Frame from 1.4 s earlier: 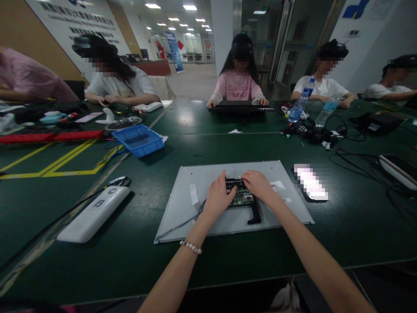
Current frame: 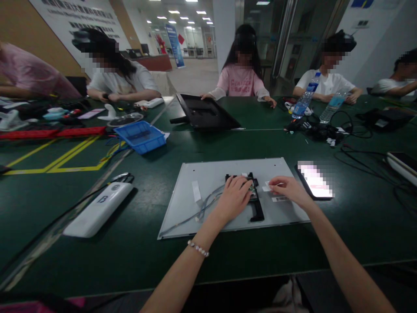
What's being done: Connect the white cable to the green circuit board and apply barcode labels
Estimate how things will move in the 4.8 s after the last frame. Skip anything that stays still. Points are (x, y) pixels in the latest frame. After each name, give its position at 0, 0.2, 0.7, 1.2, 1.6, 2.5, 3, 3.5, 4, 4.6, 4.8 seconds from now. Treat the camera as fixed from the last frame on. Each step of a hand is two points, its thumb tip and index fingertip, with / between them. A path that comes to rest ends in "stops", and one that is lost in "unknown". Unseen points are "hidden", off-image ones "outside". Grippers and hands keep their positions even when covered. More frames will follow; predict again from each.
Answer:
long white tape strip: (196, 190) (196, 190) (196, 190) (196, 190) (199, 192) (205, 197) (207, 202) (210, 204) (212, 207) (212, 208) (210, 205)
small white tape piece: (266, 188) (260, 191) (258, 191) (258, 193) (261, 193) stops
left hand: (249, 193)/(254, 183) (253, 195)/(257, 187) (257, 202)/(260, 196) (257, 201)/(261, 190) (212, 173)/(212, 165) (198, 189)/(200, 187) (202, 200)/(205, 188) (210, 212)/(214, 199) stops
right hand: (271, 188)/(269, 186) (266, 191)/(263, 189) (264, 193)/(261, 191) (265, 193)/(261, 194) (268, 189)/(263, 190) (255, 199)/(247, 193) (208, 241)/(206, 219) (210, 257)/(209, 220) (219, 267)/(215, 231) (278, 197)/(271, 192) (273, 193)/(267, 187)

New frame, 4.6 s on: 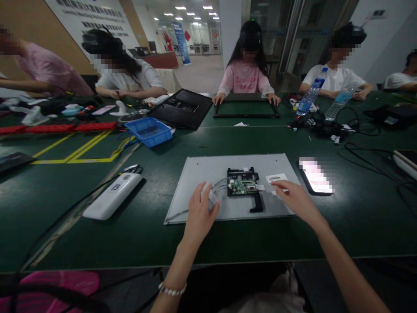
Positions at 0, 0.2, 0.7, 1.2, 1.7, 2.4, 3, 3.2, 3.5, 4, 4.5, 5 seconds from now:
long white tape strip: (213, 197) (211, 195) (210, 194) (208, 190) (194, 186) stops
small white tape piece: (246, 169) (246, 169) (246, 169) (246, 169) (246, 169) (260, 163) (269, 169) stops
small white tape piece: (260, 187) (260, 187) (261, 183) (280, 175) (272, 177) (275, 174) (278, 173) (276, 173) stops
left hand: (217, 202)/(212, 186) (214, 201)/(213, 188) (209, 202)/(211, 191) (214, 205)/(218, 200) (200, 194)/(202, 192) (195, 195)/(198, 191) (200, 194)/(203, 186) (216, 186)/(217, 175) (237, 171)/(238, 161) (236, 174)/(235, 164) stops
right hand: (276, 189)/(269, 185) (271, 186)/(266, 180) (265, 186)/(265, 185) (278, 177)/(276, 172) (268, 176)/(264, 169) (259, 163)/(254, 163) (279, 173)/(273, 169) (277, 175)/(272, 170) (276, 175)/(271, 170) (275, 175)/(270, 170) stops

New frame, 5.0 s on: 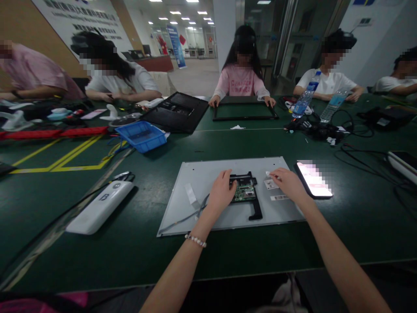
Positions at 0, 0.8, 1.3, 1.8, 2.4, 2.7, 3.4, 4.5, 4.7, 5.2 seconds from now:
small white tape piece: (268, 173) (268, 173) (267, 173) (252, 173) (243, 177) stops
small white tape piece: (273, 177) (283, 181) hidden hidden hidden hidden (275, 181) (258, 193) stops
left hand: (235, 181)/(233, 170) (235, 181)/(233, 171) (235, 181)/(236, 172) (237, 185)/(238, 179) (237, 185)/(238, 179) (237, 184)/(238, 177) (236, 184)/(240, 176) (246, 194)/(255, 188) (252, 200)/(259, 195) (252, 201)/(258, 196)
right hand: (274, 177)/(269, 176) (278, 181)/(277, 180) (273, 176)/(268, 176) (255, 174)/(251, 174) (245, 177)/(244, 179) (245, 175)/(242, 177) (277, 184)/(271, 180) (261, 192)/(259, 191) (260, 193)/(257, 192) (262, 195)/(259, 195)

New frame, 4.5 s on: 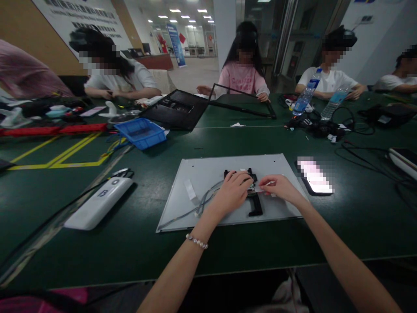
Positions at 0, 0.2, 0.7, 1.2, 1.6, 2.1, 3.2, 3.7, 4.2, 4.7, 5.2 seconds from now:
small white tape piece: (243, 170) (243, 170) (243, 170) (243, 170) (245, 168) (252, 163) (263, 172) (263, 172) hidden hidden hidden
small white tape piece: (258, 189) (257, 188) (257, 187) (259, 184) (258, 184) (258, 184) (263, 184) (281, 174) (265, 174) stops
left hand: (246, 189)/(255, 183) (252, 195)/(259, 190) (252, 197)/(258, 192) (243, 180)/(247, 174) (244, 172)/(243, 173) (251, 165)/(250, 168) (229, 174)/(233, 171) (228, 176)/(231, 172) (230, 179)/(235, 173) (237, 185)/(240, 176) (240, 195)/(242, 181)
right hand: (261, 188)/(259, 187) (260, 189)/(257, 188) (262, 191)/(259, 191) (267, 184)/(263, 184) (267, 183)/(262, 183) (264, 190)/(260, 186) (268, 188)/(268, 188) (277, 176)/(277, 173) (265, 174)/(262, 173) (269, 173)/(265, 174) (269, 176)/(265, 177)

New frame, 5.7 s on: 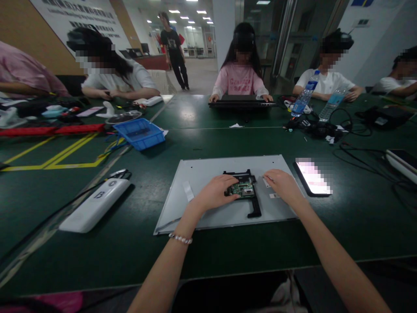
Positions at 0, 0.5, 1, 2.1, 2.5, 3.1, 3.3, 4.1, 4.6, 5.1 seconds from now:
long white tape strip: (188, 191) (188, 191) (188, 191) (188, 191) (188, 191) (187, 189) (193, 192) (203, 200) (205, 205) (207, 208)
small white tape piece: (265, 178) (264, 178) (264, 178) (271, 181) (278, 178) (280, 177) (280, 176) (272, 182) (272, 182) hidden
left hand: (239, 197)/(242, 183) (239, 197)/(241, 183) (238, 194)/(240, 181) (216, 188)/(221, 180) (232, 188)/(237, 181) (187, 189)/(189, 181) (187, 188)/(189, 184) (198, 193)/(199, 186) (205, 205)/(208, 201) (212, 210)/(207, 196)
right hand: (268, 178)/(264, 179) (268, 178)/(263, 179) (267, 178)/(264, 179) (276, 186)/(273, 182) (276, 182)/(274, 179) (279, 178)/(276, 177) (279, 176)/(276, 175) (207, 248)/(203, 216) (207, 252)/(204, 219) (257, 196)/(250, 188)

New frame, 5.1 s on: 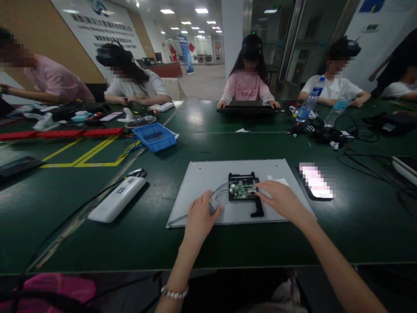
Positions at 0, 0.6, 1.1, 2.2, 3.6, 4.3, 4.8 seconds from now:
small white tape piece: hidden hidden (262, 167) (253, 170) (247, 173) stops
left hand: (218, 207)/(214, 194) (232, 192)/(231, 181) (249, 196)/(247, 184) (249, 197)/(247, 185) (256, 202)/(260, 192) (257, 202)/(260, 193) (220, 202)/(226, 192)
right hand: (259, 195)/(253, 188) (272, 179)/(269, 180) (264, 171)/(260, 169) (257, 172)/(252, 169) (262, 190)/(258, 190) (263, 191)/(259, 189) (268, 188)/(267, 187)

